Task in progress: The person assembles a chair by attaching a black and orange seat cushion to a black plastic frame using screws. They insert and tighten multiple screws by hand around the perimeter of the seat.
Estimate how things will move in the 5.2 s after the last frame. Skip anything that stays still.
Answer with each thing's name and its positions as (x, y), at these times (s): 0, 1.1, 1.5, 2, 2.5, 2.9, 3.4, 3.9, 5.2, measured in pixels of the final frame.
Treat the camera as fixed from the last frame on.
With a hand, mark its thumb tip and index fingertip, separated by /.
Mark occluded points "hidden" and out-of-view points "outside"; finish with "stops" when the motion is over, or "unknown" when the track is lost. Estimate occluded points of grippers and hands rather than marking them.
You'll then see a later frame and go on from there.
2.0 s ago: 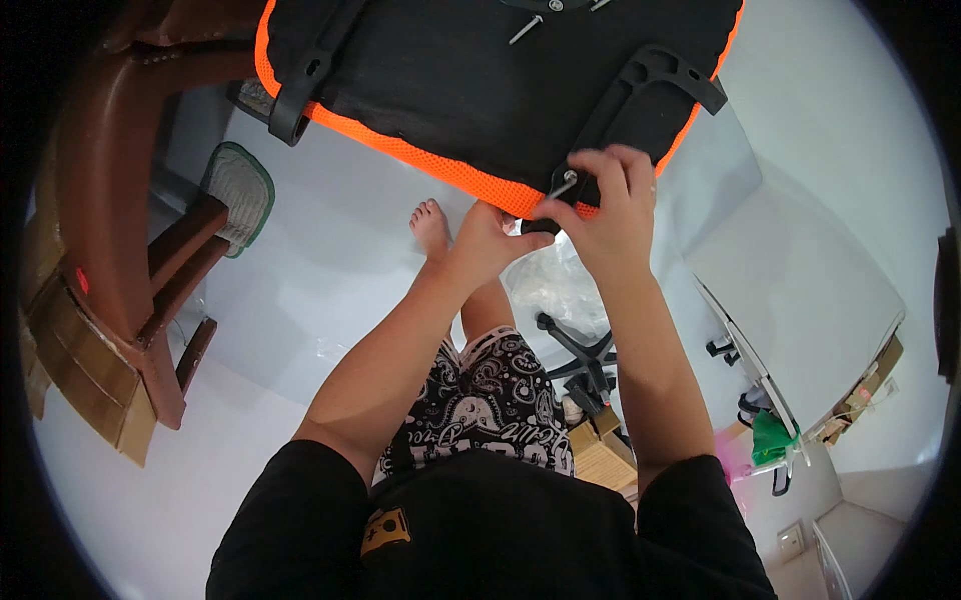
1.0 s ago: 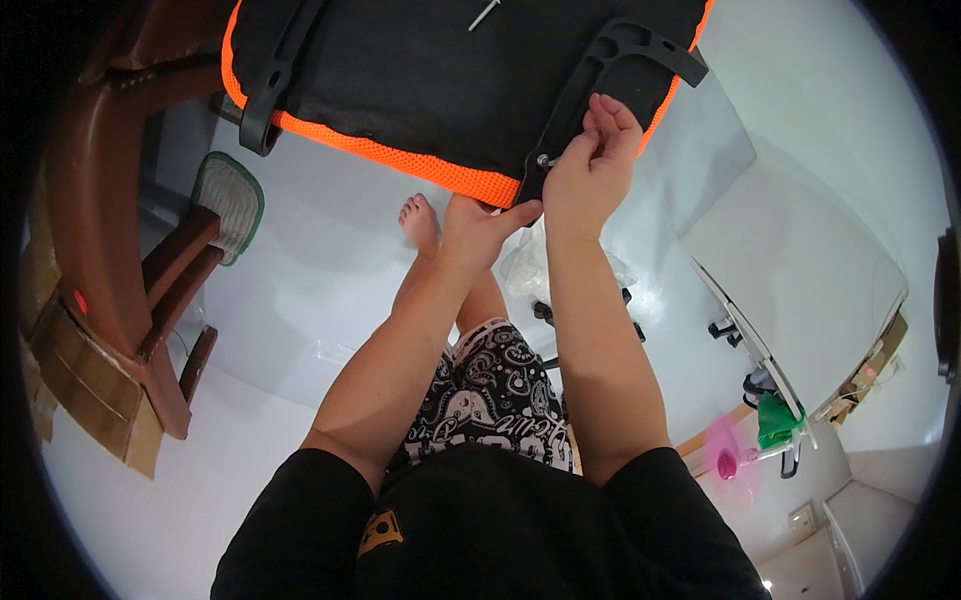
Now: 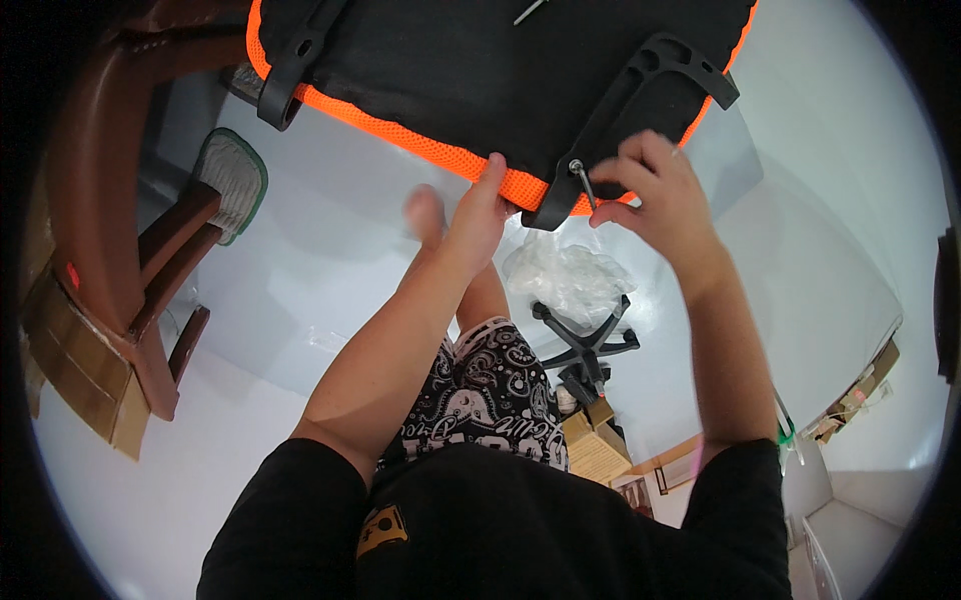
black and orange seat cushion: (488, 82) (490, 71) (560, 71) (635, 102) (638, 109) (586, 99) (533, 109) (610, 114) (512, 38)
silver hex key: (586, 186) (552, 168) (633, 214) (679, 239) (715, 262) (679, 238) (625, 225) (667, 257) (663, 202)
silver screw: (575, 165) (572, 172) (619, 197) (668, 228) (706, 255) (668, 233) (615, 218) (664, 250) (558, 260)
silver screw: (529, 11) (529, 11) (529, 11) (529, 11) (529, 11) (529, 11) (529, 11) (529, 11) (621, 176)
left hand: (489, 147)/(525, 155) (477, 159)/(501, 160) (481, 123)/(477, 109) (608, 174)/(581, 150) (594, 157)/(594, 153) (513, 132)/(507, 124) (451, 121)/(454, 119) (556, 162)/(536, 143) (623, 178)/(619, 157)
right hand: (601, 218)/(595, 178) (526, 162)/(565, 122) (616, 216)/(635, 206) (732, 227)/(752, 237) (731, 240)/(733, 230) (686, 240)/(696, 222) (623, 232)/(645, 232) (666, 257)/(665, 280) (680, 220)/(657, 216)

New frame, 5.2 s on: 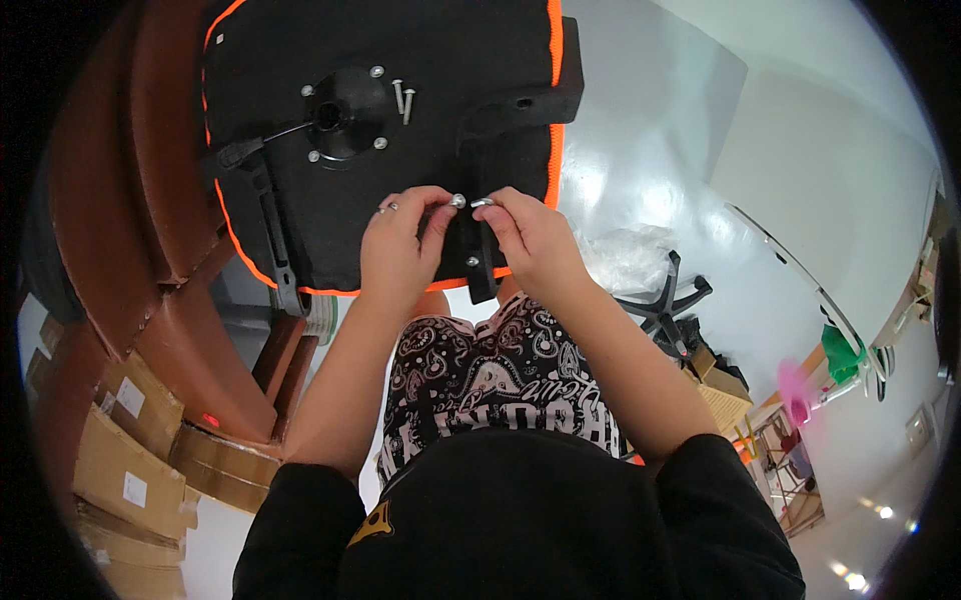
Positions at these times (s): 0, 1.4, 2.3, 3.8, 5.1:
silver hex key: (482, 202) (477, 138) (504, 135) (544, 114) (526, 122)
silver screw: (456, 201) (497, 139) (525, 137) (573, 115) hidden
black plastic armrest: (478, 150) (478, 150) (478, 150) (472, 130) (493, 211)
left hand: (448, 207)/(439, 197) (472, 145)/(469, 129) (479, 182)/(474, 127) (488, 191)/(475, 126) (505, 131)/(503, 85)
right hand: (495, 208)/(493, 209) (476, 148)/(480, 139) (498, 139)/(510, 131) (542, 108)/(549, 97) (518, 121)/(532, 126)

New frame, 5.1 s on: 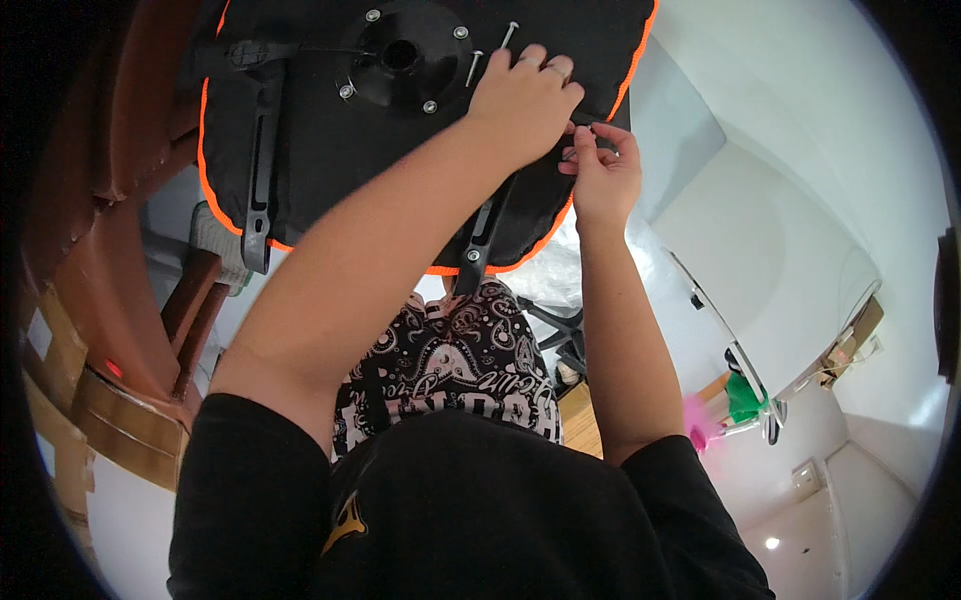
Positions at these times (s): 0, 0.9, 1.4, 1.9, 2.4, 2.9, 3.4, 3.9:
black and orange seat cushion: (405, 112) (433, 132) (456, 136) (452, 164) (443, 188) (446, 197) (442, 206) (436, 208)
silver hex key: (583, 129) (548, 157) (561, 176) (572, 195) (594, 195) (605, 188) (615, 191) (624, 194)
left hand: (555, 127)/(574, 86) (533, 133)/(592, 96) (575, 163)/(590, 95) (598, 180)/(601, 114) (628, 201)/(617, 130) (625, 180)/(624, 128) (634, 166)/(634, 124) (644, 157)/(644, 127)
right hand: (579, 126)/(582, 134) (546, 165)/(553, 154) (562, 180)/(566, 168) (589, 186)/(592, 179) (583, 199)/(605, 184) (594, 166)/(609, 175) (611, 173)/(614, 159) (635, 187)/(639, 188)

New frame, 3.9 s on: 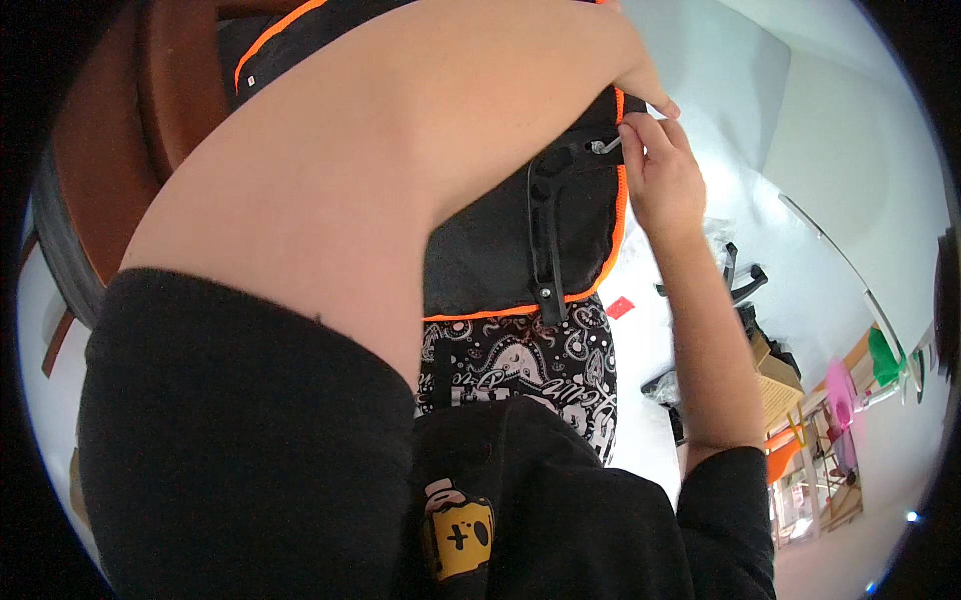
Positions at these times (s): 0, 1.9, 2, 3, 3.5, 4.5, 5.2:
black and orange seat cushion: (466, 225) (427, 202) stops
silver hex key: (611, 144) (554, 126) (558, 124) (627, 113) (621, 113) (617, 122) (623, 138)
silver screw: (596, 147) hidden hidden (599, 120) (592, 123) (594, 123) (576, 132)
black plastic armrest: (542, 202) (525, 200) (526, 199) (546, 185) (555, 179) (568, 174) (580, 152)
left hand: (628, 91)/(615, 58) (545, 206)/(522, 141) (547, 205)/(524, 140) unknown
right hand: (617, 130)/(630, 128) (537, 130)/(553, 116) (538, 126)/(556, 110) (639, 81)/(628, 67) (617, 117)/(628, 102) (607, 129)/(649, 167) (610, 149)/(616, 175)

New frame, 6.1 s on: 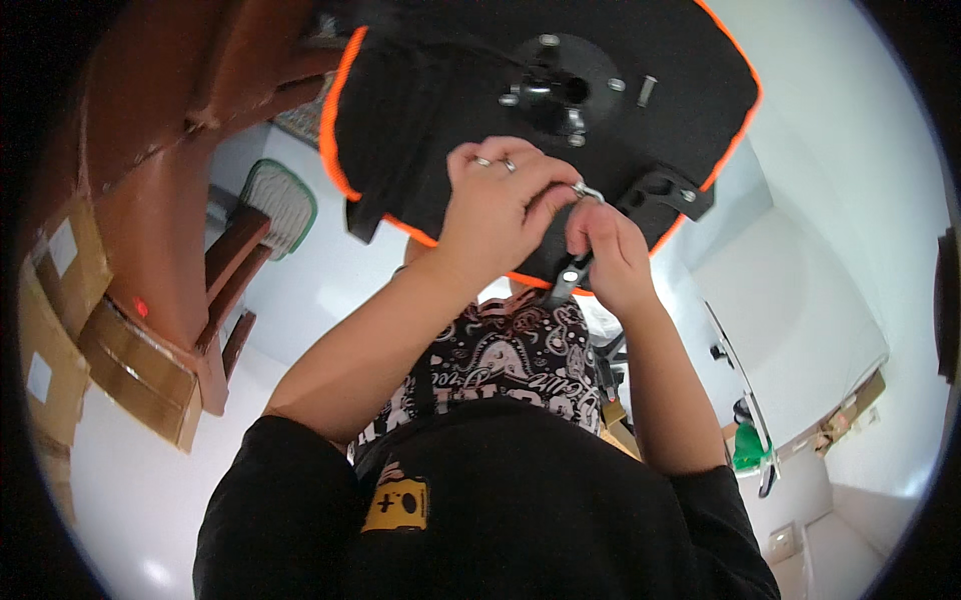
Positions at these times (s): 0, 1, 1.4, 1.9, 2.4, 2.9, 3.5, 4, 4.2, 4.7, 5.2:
black and orange seat cushion: (541, 120) (541, 120) (541, 120) (541, 120) (541, 120) (541, 120) (545, 182) (552, 183) (552, 183) (563, 167) (546, 189)
silver hex key: (593, 193) (396, 195) (427, 190) (440, 197) (408, 192) (404, 182) (422, 178) (428, 177) (428, 171) (435, 180) (431, 183)
silver screw: (578, 186) (383, 195) (414, 186) (429, 189) (405, 181) (402, 176) (418, 173) (422, 171) (422, 167) (430, 173) (428, 175)
black plastic armrest: (398, 142) (398, 142) (398, 142) (398, 142) (425, 136) (418, 136) (433, 142) (436, 143) (436, 142) (452, 138) (452, 138)
left hand: (563, 197)/(566, 180) (386, 201)/(380, 191) (408, 193)/(406, 180) (426, 199)/(428, 182) (399, 197)/(398, 178) (402, 188)/(348, 157) (415, 202)/(357, 129) (412, 201)/(367, 134) (417, 199)/(365, 130) (374, 100)/(395, 112) (420, 132)/(395, 116)
right hand: (592, 205)/(578, 244) (391, 214)/(404, 214) (419, 206)/(436, 206) (431, 215)/(444, 211) (407, 206)/(421, 205) (405, 195)/(416, 198) (418, 191)/(433, 193) (423, 189)/(440, 191) (422, 186)/(440, 188) (429, 193)/(448, 194) (426, 197)/(442, 196)

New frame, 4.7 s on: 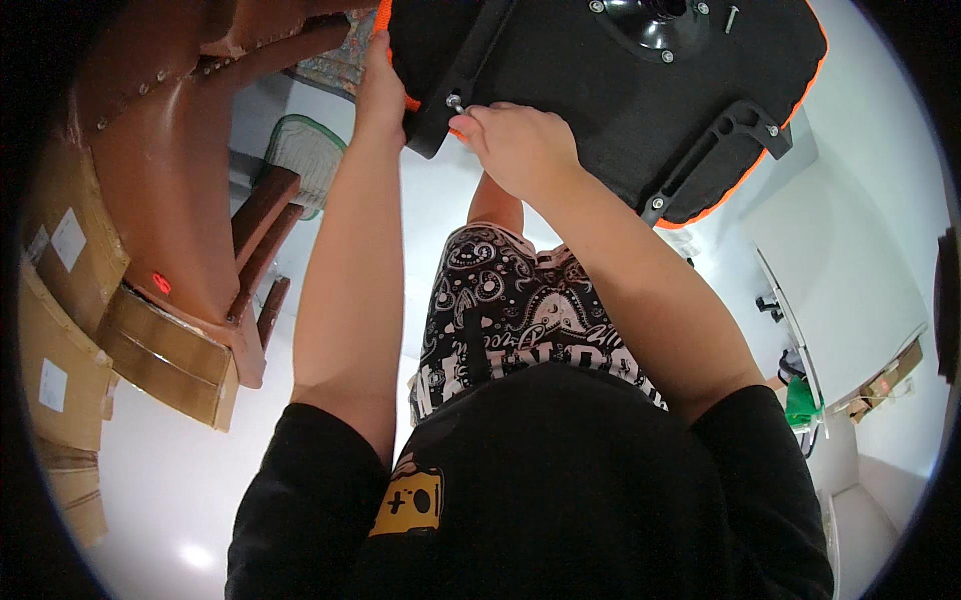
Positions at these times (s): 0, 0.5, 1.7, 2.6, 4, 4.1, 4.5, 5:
black and orange seat cushion: (608, 87) (593, 112) (599, 112) (627, 79) (641, 76) (640, 75) (626, 65) (621, 80)
silver hex key: (461, 109) (456, 113) (473, 112) (494, 140) (544, 80) (541, 79) (527, 104) (512, 138)
silver screw: (453, 100) (450, 103) (469, 105) (502, 111) (514, 105) stops
black plastic armrest: (478, 52) (478, 52) (484, 61) (529, 38) (533, 43) (531, 40) (530, 44) (529, 48)
left hand: (377, 30)/(405, 46) (436, 57)/(405, 48) (472, 69)/(408, 59) (502, 69)/(423, 64) (410, 67)/(442, 56) (410, 67)/(436, 55) (398, 70)/(435, 56) (392, 72)/(432, 55)
right hand: (456, 123)/(477, 125) (452, 128)/(470, 128) (468, 127)/(495, 141) (489, 119)/(479, 167) (507, 92)/(532, 63) (510, 102)/(526, 64) (534, 106)/(528, 72) (502, 156)/(509, 127)

